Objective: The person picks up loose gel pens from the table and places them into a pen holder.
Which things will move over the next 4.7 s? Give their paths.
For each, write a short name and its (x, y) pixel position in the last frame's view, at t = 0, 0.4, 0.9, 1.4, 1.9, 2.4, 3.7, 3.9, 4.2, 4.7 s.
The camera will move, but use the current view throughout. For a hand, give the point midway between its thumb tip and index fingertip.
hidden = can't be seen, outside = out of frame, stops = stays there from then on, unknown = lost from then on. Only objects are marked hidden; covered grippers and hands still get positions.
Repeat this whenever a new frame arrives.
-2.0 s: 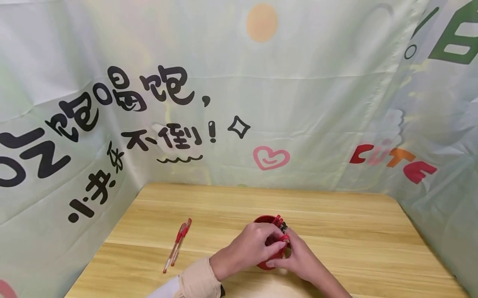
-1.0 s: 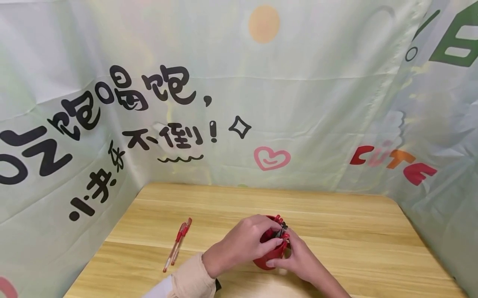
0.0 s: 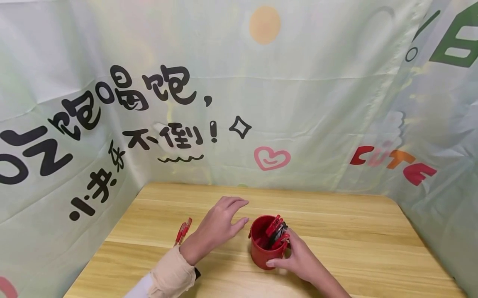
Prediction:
red-capped clear gel pen: (184, 233) hidden hidden hidden hidden (185, 234) (192, 226) (195, 223) (200, 218) (212, 212)
left hand: (252, 212) (234, 212) (215, 215) (198, 221) (191, 229) (188, 232) (201, 222) (203, 220) (209, 213) (221, 207)

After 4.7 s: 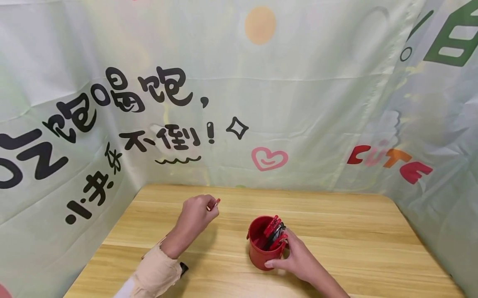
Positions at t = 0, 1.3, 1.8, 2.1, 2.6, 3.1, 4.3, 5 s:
red-capped clear gel pen: (209, 214) (254, 211) (267, 228) (270, 235) (274, 244) (275, 248) (277, 244) (277, 244)
left hand: (219, 208) (268, 203) (281, 220) (282, 231) (282, 246) (282, 249) (274, 232) (241, 214)

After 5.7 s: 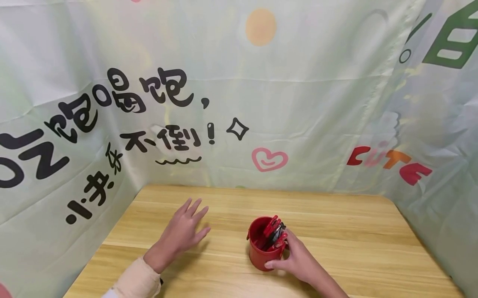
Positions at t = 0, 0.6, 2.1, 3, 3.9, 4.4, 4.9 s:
red-capped clear gel pen: hidden hidden hidden (186, 224) (216, 209) (233, 203) (251, 203)
left hand: (212, 220) (195, 222) (183, 234) (189, 224) (224, 207) (245, 200) (264, 200)

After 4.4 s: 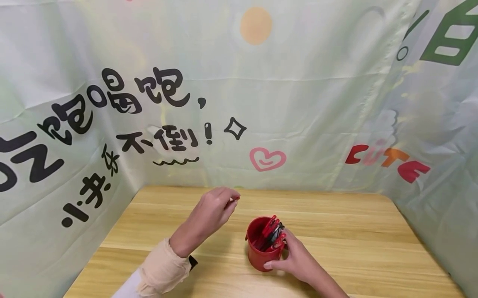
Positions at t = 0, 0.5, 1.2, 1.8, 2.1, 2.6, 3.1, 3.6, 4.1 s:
red-capped clear gel pen: (231, 204) (249, 203) (261, 221) (268, 237) (274, 244) (275, 247) (276, 245) stops
left hand: (243, 201) (262, 200) (273, 209) (280, 227) (284, 239) (284, 245) (285, 243) (288, 240) (278, 231)

